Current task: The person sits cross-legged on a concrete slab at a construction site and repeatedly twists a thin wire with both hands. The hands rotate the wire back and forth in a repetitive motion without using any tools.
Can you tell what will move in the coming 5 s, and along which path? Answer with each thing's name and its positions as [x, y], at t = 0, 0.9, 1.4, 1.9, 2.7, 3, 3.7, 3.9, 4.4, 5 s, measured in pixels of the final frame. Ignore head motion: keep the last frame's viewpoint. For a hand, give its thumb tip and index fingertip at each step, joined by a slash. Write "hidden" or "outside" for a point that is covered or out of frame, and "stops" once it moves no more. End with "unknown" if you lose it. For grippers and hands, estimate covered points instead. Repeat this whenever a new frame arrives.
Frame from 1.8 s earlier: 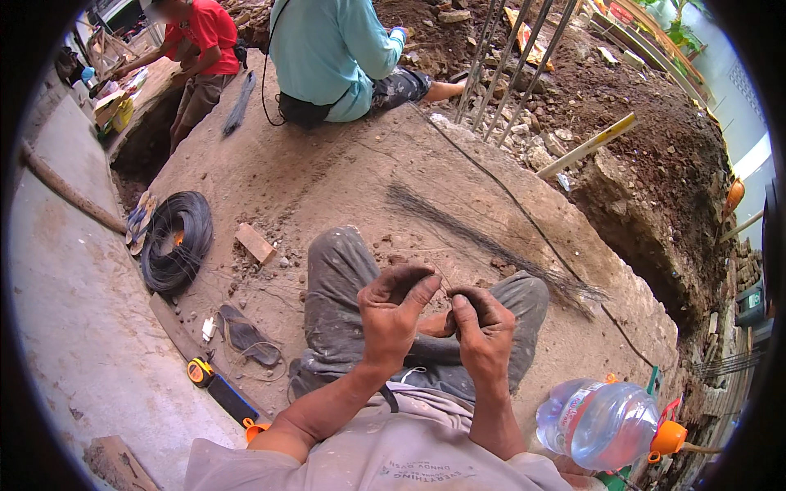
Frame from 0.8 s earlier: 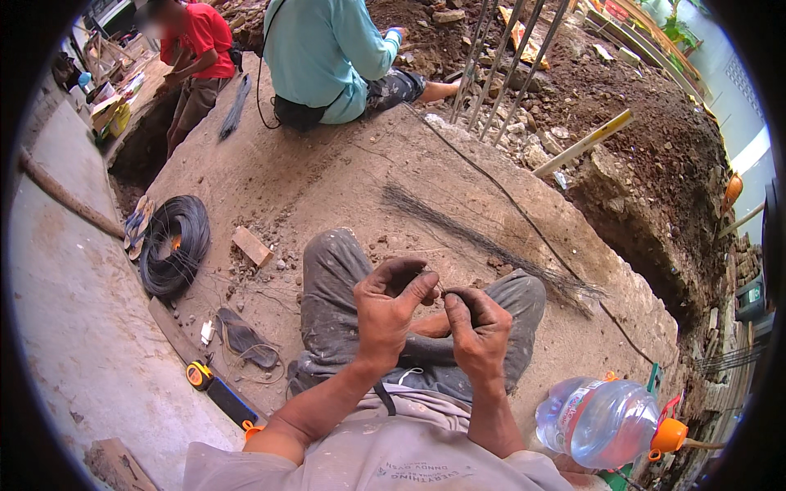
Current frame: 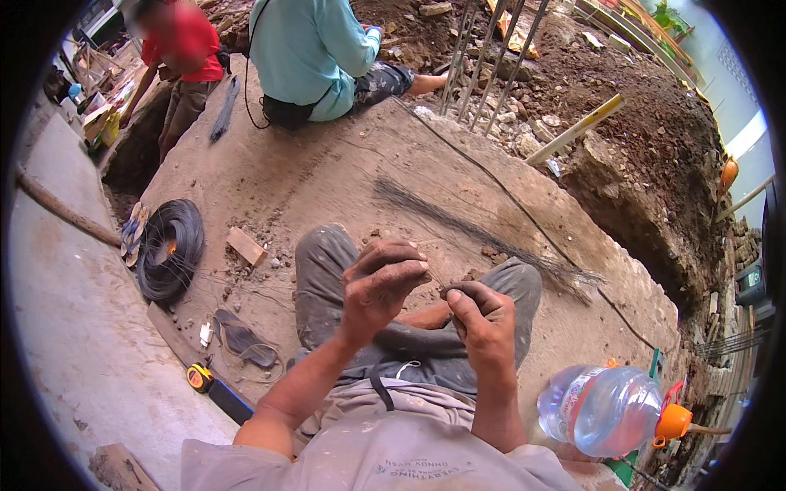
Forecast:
thin metal tie wire: [437, 282] [426, 294] [432, 292] [430, 295] [445, 294] [445, 297] [453, 292] [455, 291] [451, 293] [470, 283]
left hand: [428, 279]/[424, 265] [411, 276]/[414, 276] [400, 296]/[418, 281] [405, 299]/[416, 289] [423, 290]/[427, 277] [421, 301]/[434, 286] [427, 292]/[429, 285] [421, 300]/[432, 281] [428, 292]/[435, 276] [412, 453]/[457, 431]
right hand: [452, 291]/[445, 291] [445, 307]/[442, 302] [450, 306]/[446, 303] [448, 306]/[444, 304] [462, 309]/[460, 304] [463, 310]/[457, 307] [468, 308]/[468, 303] [473, 308]/[471, 303] [466, 309]/[466, 304] [482, 296]/[481, 294]

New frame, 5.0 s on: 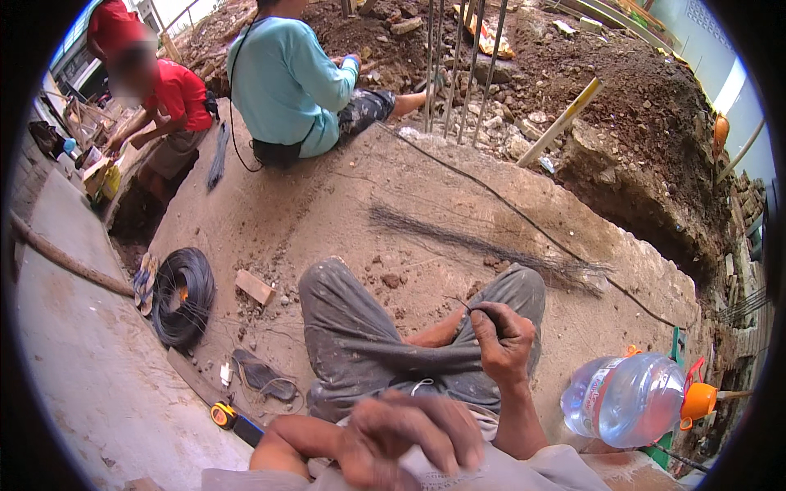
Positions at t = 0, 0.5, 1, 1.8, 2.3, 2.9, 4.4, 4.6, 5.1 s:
thin metal tie wire: [463, 303] [474, 304] [468, 305] [458, 300] [402, 312] [394, 364] [407, 364] [413, 364] [431, 372]
left hand: [399, 473]/[437, 452] outside outside [427, 302]/[424, 298] [384, 326]/[385, 325] [446, 307]/[450, 279] [296, 277]/[303, 276] [294, 273]/[307, 271] [307, 276]/[313, 273]
right hand: [476, 315]/[475, 312] [483, 314]/[481, 311] [478, 312]/[474, 310] [483, 311]/[488, 301] [423, 295]/[403, 296] [351, 427]/[350, 420] [492, 418]/[502, 423] [499, 425]/[508, 431] [522, 431]/[529, 442]

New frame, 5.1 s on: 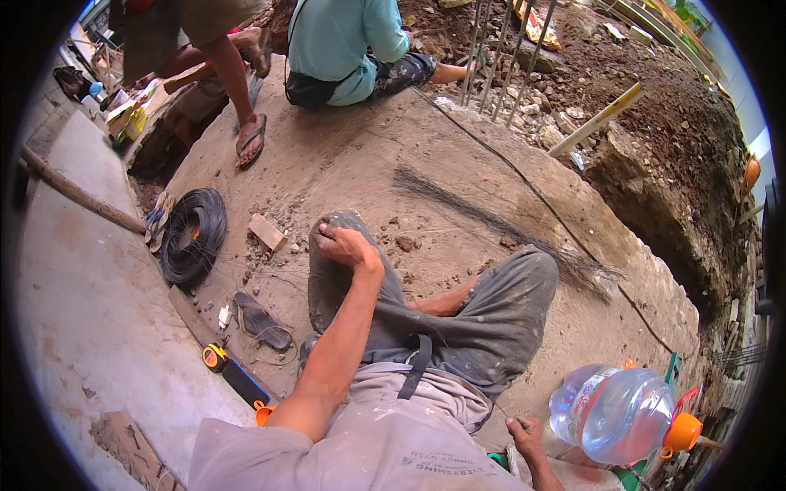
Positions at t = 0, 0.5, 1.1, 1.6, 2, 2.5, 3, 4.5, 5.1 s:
thin metal tie wire: [430, 341] [447, 329] [432, 288] [434, 280] [450, 277] [466, 286] [471, 285] [487, 299] [500, 292]
left hand: [321, 225]/[328, 222] [388, 219]/[395, 214] [406, 209]/[415, 212] [410, 204]/[419, 205] [437, 219]/[448, 226] [452, 255]/[466, 252] [462, 264]/[472, 261] [487, 271]/[493, 265] [502, 277]/[502, 278]
right hand: [508, 421]/[512, 434] [485, 401]/[480, 407] [449, 339]/[454, 317] [445, 314]/[445, 300] [461, 302]/[452, 299] [468, 298]/[459, 300] [480, 292]/[475, 292] [492, 313]/[483, 315] [505, 296]/[498, 295]

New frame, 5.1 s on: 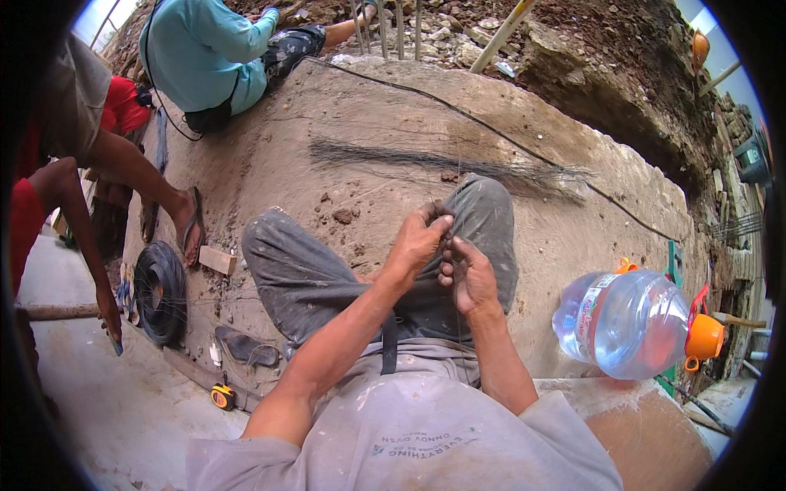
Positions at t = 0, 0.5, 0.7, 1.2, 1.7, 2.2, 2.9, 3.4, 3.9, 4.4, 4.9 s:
thin metal tie wire: [452, 236] [446, 228] [438, 240] [445, 237] [444, 232] [437, 238] [455, 237] [447, 248] [462, 283] [459, 297] [436, 284]
left hand: [448, 220]/[451, 220] [433, 204]/[439, 208] [417, 186]/[424, 188] [435, 175]/[440, 176] [423, 178]/[418, 169] [425, 190]/[421, 177] [441, 198]/[426, 194] [411, 198]/[410, 194] [405, 228]/[405, 227] [409, 264]/[405, 254] [360, 245]/[395, 230]
right hand: [459, 239]/[451, 240] [456, 239]/[443, 240] [458, 277]/[446, 272] [457, 286]/[441, 293] [466, 269]/[464, 274] [447, 278]/[447, 280] [474, 272]/[480, 269] [481, 287]/[466, 292] [513, 332]/[512, 334] [501, 330]/[502, 316] [494, 317]/[486, 304]

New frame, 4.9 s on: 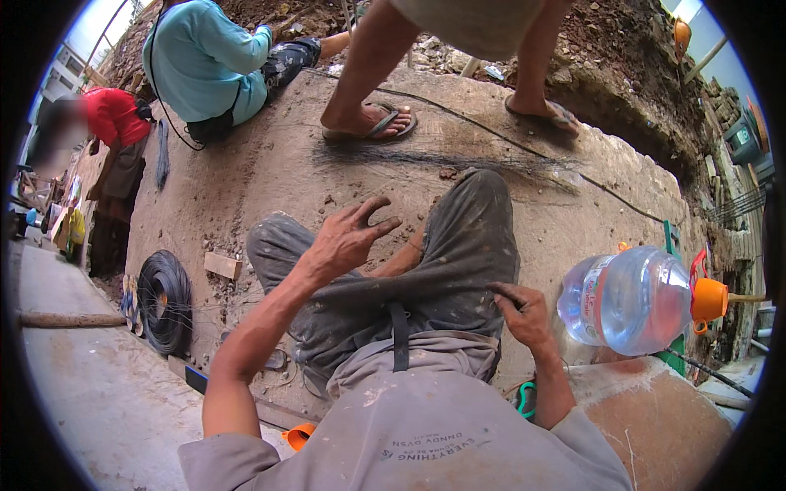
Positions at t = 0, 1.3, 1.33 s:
thin metal tie wire: [442, 270] [433, 289] [434, 290]
left hand: [366, 237]/[400, 220] [387, 262]/[382, 229] [387, 264]/[382, 232]
right hand: [500, 300]/[492, 288] [481, 315]/[474, 306] [478, 314]/[472, 305]

